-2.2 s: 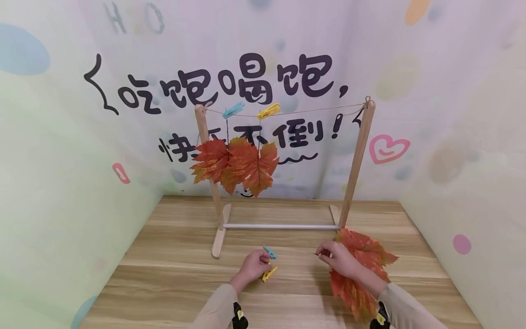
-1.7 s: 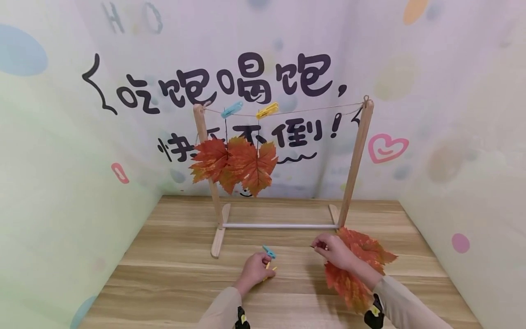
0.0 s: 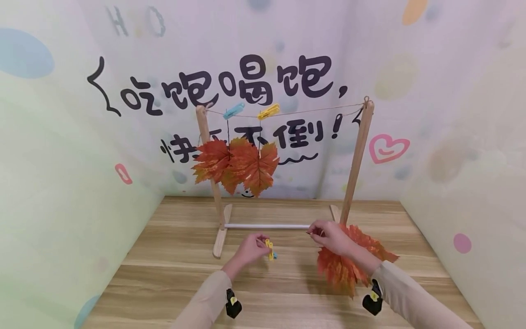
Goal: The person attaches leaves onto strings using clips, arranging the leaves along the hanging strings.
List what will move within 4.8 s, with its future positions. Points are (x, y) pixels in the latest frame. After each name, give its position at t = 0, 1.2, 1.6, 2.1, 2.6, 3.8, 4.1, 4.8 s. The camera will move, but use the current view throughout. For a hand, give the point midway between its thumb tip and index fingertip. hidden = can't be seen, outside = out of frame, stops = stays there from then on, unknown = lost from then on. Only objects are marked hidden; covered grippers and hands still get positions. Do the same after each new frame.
yellow clothespin: (270, 249) (269, 195) (270, 181) (273, 160) (275, 142) (282, 102) (286, 103) (289, 104)
red-orange maple leaf: (343, 269) (337, 245) (338, 234) (332, 216) (322, 202) (311, 176) (304, 173) (301, 169)
left hand: (270, 245) (269, 191) (269, 178) (271, 158) (271, 139) (277, 99) (281, 101) (283, 100)
right hand: (308, 235) (306, 201) (306, 189) (305, 174) (304, 156) (307, 128) (302, 126) (300, 125)

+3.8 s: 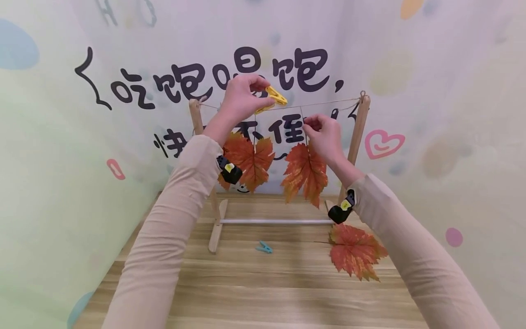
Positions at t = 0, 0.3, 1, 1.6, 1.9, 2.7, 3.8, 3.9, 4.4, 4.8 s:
yellow clothespin: (277, 96) (281, 97) (284, 98) (286, 98) (287, 99) (288, 101) stops
red-orange maple leaf: (307, 172) (299, 169) (297, 165) stops
left hand: (272, 94) (277, 95) (279, 94) (278, 95) (280, 93) (283, 94) (283, 94) (283, 94) (284, 97) (281, 93)

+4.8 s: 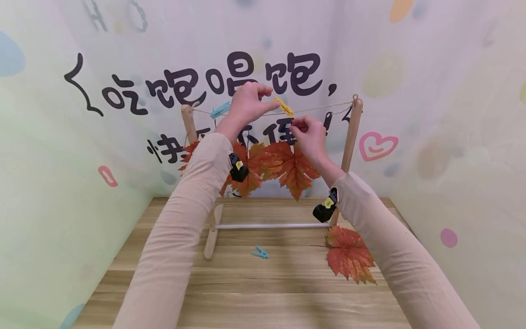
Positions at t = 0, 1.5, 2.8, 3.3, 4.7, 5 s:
left hand: (275, 97) (263, 136) (249, 225) (250, 239) (255, 250) (255, 252)
right hand: (290, 125) (305, 173) (314, 243) (311, 244) (307, 245) (306, 246)

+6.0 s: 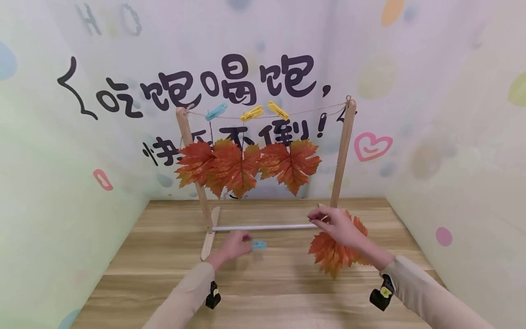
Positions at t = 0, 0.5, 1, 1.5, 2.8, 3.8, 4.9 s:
blue clothespin: (258, 244) (264, 227) (268, 196) (271, 155) (294, 94) (312, 100) (310, 104)
red-orange maple leaf: (338, 246) (334, 239) (336, 224) (339, 206) (323, 173) (321, 169) (320, 167)
left hand: (252, 244) (257, 225) (262, 193) (265, 155) (288, 90) (305, 97) (301, 100)
right hand: (308, 220) (309, 200) (310, 186) (315, 169) (320, 123) stops

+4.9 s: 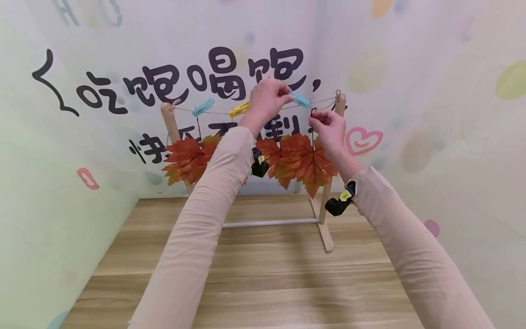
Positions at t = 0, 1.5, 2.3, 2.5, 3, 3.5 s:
left hand: (291, 95) (296, 97) (286, 91) (281, 90) (256, 103) (226, 130)
right hand: (309, 116) (310, 117) (311, 118) (315, 120) (319, 133) (320, 154)

